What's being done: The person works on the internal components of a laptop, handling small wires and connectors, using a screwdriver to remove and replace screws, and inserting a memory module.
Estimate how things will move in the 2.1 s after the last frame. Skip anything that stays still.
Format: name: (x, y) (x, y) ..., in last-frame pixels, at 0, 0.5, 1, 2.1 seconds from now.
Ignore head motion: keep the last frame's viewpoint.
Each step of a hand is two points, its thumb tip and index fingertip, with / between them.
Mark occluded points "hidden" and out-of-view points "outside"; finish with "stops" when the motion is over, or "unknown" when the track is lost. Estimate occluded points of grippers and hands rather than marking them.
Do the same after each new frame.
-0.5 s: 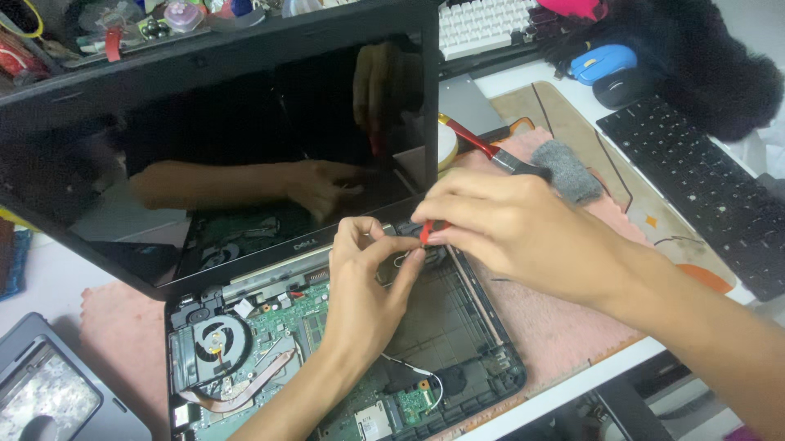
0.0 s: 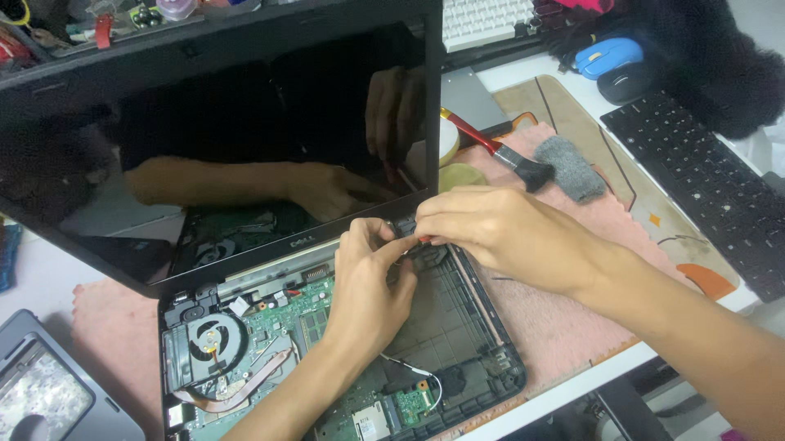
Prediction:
left hand: (405, 267)/(419, 236) (407, 263)/(416, 235) (409, 262)/(415, 236) (437, 238)/(414, 214)
right hand: (436, 240)/(422, 235) (431, 231)/(424, 229) (442, 222)/(424, 230) (379, 222)/(435, 194)

